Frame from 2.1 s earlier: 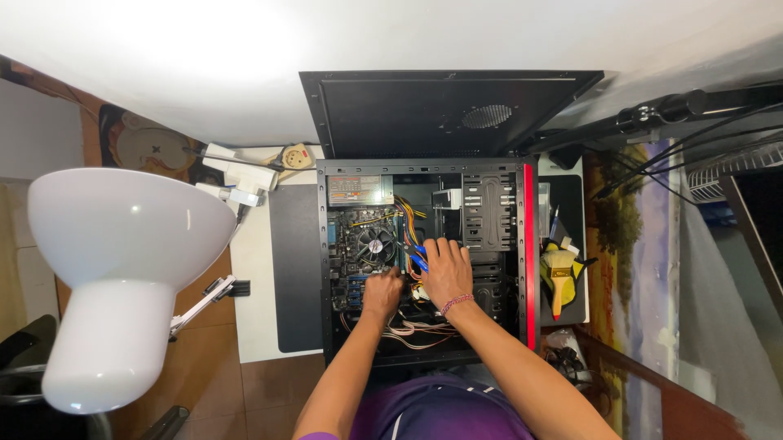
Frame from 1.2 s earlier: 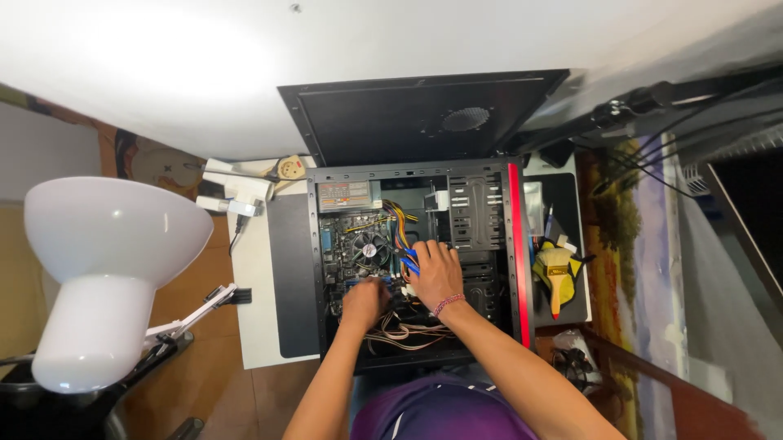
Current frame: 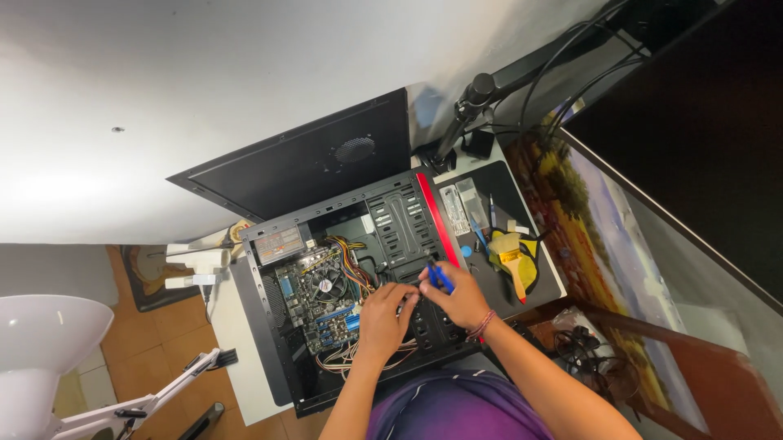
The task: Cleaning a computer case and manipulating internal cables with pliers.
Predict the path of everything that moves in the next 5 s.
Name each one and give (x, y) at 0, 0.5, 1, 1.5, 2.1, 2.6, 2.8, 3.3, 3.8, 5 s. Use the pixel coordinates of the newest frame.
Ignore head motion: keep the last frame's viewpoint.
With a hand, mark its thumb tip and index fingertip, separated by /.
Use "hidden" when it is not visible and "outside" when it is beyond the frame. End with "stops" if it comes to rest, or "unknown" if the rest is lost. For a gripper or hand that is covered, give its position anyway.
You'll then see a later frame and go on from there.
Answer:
blue-handled pliers: (438, 276) (497, 256) (494, 253) (484, 242) (449, 267) (420, 304) (414, 304) (409, 309) (397, 328) (389, 339)
left hand: (415, 297)/(412, 292) (374, 280)/(370, 277) (373, 308)/(354, 291) (349, 312)/(346, 309) (327, 319)/(323, 313) (365, 313)/(367, 308) (359, 315)/(360, 307) (364, 311)/(362, 305) (362, 331)/(360, 315) (360, 325)/(353, 317)
right hand: (422, 288)/(425, 281) (488, 267)/(491, 260) (486, 265)/(491, 256) (467, 249)/(472, 243) (431, 275)/(435, 268) (407, 309)/(406, 304) (402, 313)/(402, 309) (397, 317)/(397, 313) (389, 331)/(383, 329) (383, 341)/(377, 343)

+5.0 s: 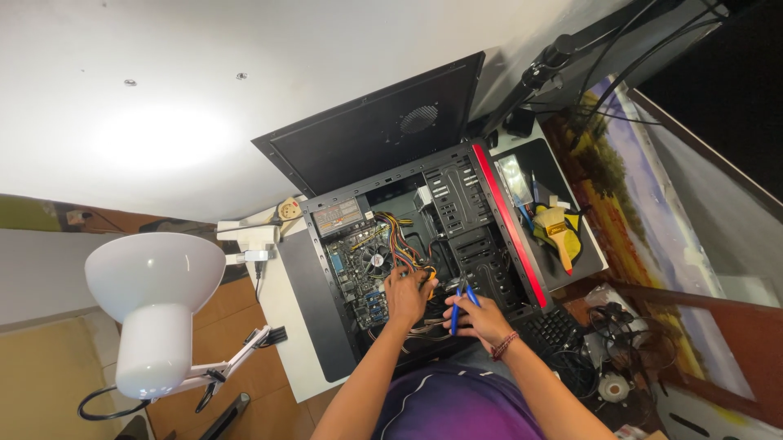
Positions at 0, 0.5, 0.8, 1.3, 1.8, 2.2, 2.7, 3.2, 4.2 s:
blue-handled pliers: (464, 296) (429, 311) (428, 308) (431, 309) (434, 304) (436, 295) (438, 291) (448, 288) (471, 264)
multicolored power cable bundle: (406, 253) (405, 253) (405, 253) (405, 254) (405, 253) (406, 253) (404, 251) (404, 251) (425, 245)
left hand: (435, 283)/(426, 277) (425, 274)/(421, 276) (427, 273)/(420, 283) (427, 272)/(419, 285) (426, 272)/(419, 284) (423, 272)/(420, 275) (421, 286)/(419, 274) (426, 277)/(420, 275) (453, 273)/(451, 275)
right hand: (459, 298)/(450, 301) (438, 295)/(423, 309) (429, 298)/(418, 309) (428, 300)/(422, 315) (427, 298)/(426, 313) (429, 294)/(438, 309) (431, 290)/(437, 302) (441, 290)/(452, 300) (462, 269)/(463, 274)

